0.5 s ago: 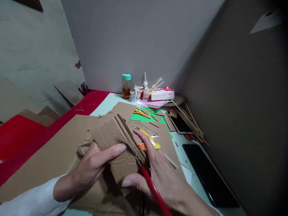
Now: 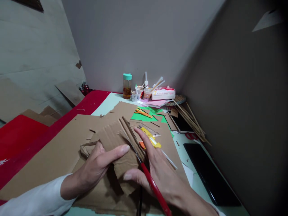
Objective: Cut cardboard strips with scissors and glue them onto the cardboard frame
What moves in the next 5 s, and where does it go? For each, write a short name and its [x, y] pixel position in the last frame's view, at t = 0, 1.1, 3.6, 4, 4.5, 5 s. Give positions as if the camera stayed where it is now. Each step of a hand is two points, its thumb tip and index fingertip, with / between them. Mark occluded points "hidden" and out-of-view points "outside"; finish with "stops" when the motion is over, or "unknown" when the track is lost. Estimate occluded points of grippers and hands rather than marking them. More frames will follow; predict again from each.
red-handled scissors: [142, 165] [143, 165] [159, 166] [176, 170] [212, 177] [273, 189]
rectangular cardboard piece: [119, 153] [122, 163] [128, 181] [118, 170] [117, 145] hidden
narrow cardboard offcut strip: [134, 139] [134, 141] [155, 147] hidden hidden hidden
left hand: [129, 145]/[136, 144] [133, 151]/[140, 144] [130, 147]/[135, 149] [118, 135]/[124, 135] [116, 117]/[117, 112] unknown
right hand: [122, 172]/[137, 129] [129, 163]/[136, 135] [139, 165]/[141, 149] unknown

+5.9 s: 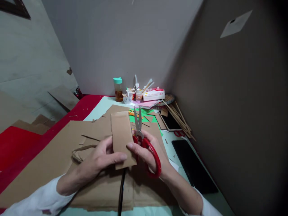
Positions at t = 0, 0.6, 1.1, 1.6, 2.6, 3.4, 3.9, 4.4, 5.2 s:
red-handled scissors: [141, 141] [133, 150] [133, 151] [133, 152] [133, 154] [133, 157] [133, 158] stops
rectangular cardboard piece: [123, 140] [101, 124] [102, 125] [105, 126] [106, 130] [107, 137] [108, 138] [110, 141] [111, 143]
left hand: [126, 148]/[127, 138] [114, 130]/[116, 124] [116, 132]/[118, 126] [116, 132]/[118, 126] [117, 135]/[119, 132] [111, 131]/[112, 123] [113, 133]/[117, 126] [115, 135]/[119, 127] [118, 138]/[122, 130]
right hand: [126, 143]/[132, 139] [123, 157]/[127, 154] [123, 157]/[126, 158] [126, 154]/[126, 158] [124, 154]/[123, 161] [124, 158]/[128, 168] [121, 163]/[132, 168] [119, 164]/[130, 168] [117, 165]/[126, 147]

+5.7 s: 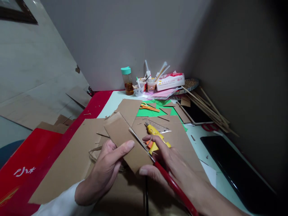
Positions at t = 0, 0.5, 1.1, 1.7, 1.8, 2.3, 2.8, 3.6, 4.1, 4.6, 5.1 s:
red-handled scissors: [156, 163] [158, 164] [158, 163] [161, 160] [159, 167] [162, 171] [164, 152] [166, 153] [158, 162] [156, 163] [154, 162]
rectangular cardboard piece: [127, 143] [130, 148] [130, 149] [123, 146] [123, 147] [123, 148] [116, 168] [117, 129] [112, 128] [113, 128] [116, 130]
left hand: [136, 140]/[141, 131] [140, 146]/[146, 145] [141, 146]/[145, 142] [126, 138]/[123, 120] [126, 139]/[124, 120] [125, 137]/[126, 121] [129, 145]/[135, 140] [128, 132]/[130, 123] [124, 131]/[127, 124] [127, 132]/[130, 126] [128, 132]/[130, 133]
right hand: [139, 167]/[143, 142] [137, 170]/[146, 134] [141, 161]/[140, 143] [142, 176]/[143, 157] [138, 190]/[141, 164] [142, 191]/[136, 154] [146, 157]/[143, 150] [143, 164]/[149, 148] [136, 184]/[140, 151] [137, 176]/[139, 158] [145, 163]/[144, 166]

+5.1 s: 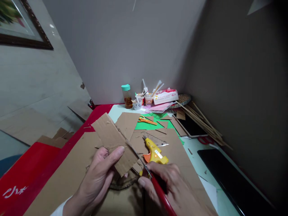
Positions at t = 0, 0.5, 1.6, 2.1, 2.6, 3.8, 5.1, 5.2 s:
red-handled scissors: [151, 178] [149, 178] [151, 178] [150, 182] [149, 184] [151, 183] [155, 183] [163, 179]
rectangular cardboard piece: [115, 144] [118, 150] [123, 157] [120, 158] [122, 164] [125, 165] [116, 152] [118, 155]
left hand: [126, 145]/[128, 146] [130, 153]/[128, 159] [134, 159]/[131, 164] [130, 159]/[133, 152] [131, 161]/[132, 143] [135, 165]/[137, 153] [118, 145]/[122, 132] [121, 148]/[122, 129]
right hand: [143, 179]/[141, 183] [132, 184]/[141, 187] [129, 187]/[142, 186] [131, 185]/[143, 187] [126, 198]/[137, 183] [134, 186]/[153, 198] [141, 203]/[140, 179] [145, 188]/[145, 168]

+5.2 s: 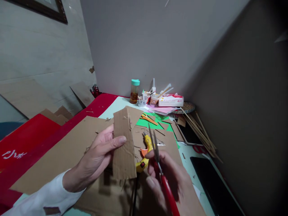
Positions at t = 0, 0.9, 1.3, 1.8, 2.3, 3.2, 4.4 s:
red-handled scissors: [161, 172] [174, 152] [161, 161] [149, 169] [147, 172] stops
rectangular cardboard piece: [124, 143] [123, 180] [133, 133] [122, 129] [123, 129] [120, 131] [123, 138]
left hand: [128, 136]/[131, 120] [132, 146]/[139, 134] [134, 148]/[138, 144] [124, 134]/[126, 120] [129, 137]/[129, 123] [130, 139]/[131, 127] [135, 145]/[136, 135]
right hand: [144, 177]/[145, 159] [160, 152]/[160, 144] [149, 157]/[147, 155] [129, 185]/[136, 164] [124, 192]/[133, 169] [133, 176]/[133, 166] [132, 173]/[130, 176]

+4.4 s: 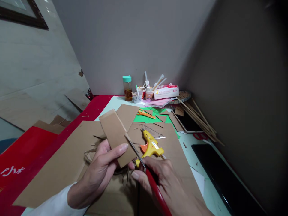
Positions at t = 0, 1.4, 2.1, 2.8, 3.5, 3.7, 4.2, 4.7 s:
red-handled scissors: [146, 170] [147, 169] [147, 171] [147, 171] [148, 171] [148, 171] [144, 172] [169, 147]
rectangular cardboard piece: [117, 137] [122, 147] [125, 150] [127, 154] [128, 158] [129, 157] [114, 140] [115, 159]
left hand: [130, 143]/[131, 132] [128, 140]/[126, 124] [130, 142]/[132, 131] [135, 147]/[135, 135] [137, 151]/[138, 136] [137, 150]/[138, 137] [118, 131]/[118, 120] [124, 141]/[131, 126]
right hand: [131, 171]/[131, 174] [129, 179]/[140, 182] [130, 178]/[138, 148] [130, 175]/[139, 143] [132, 170]/[136, 143] [134, 167]/[136, 147] [129, 182]/[133, 148] [151, 149]/[151, 136]

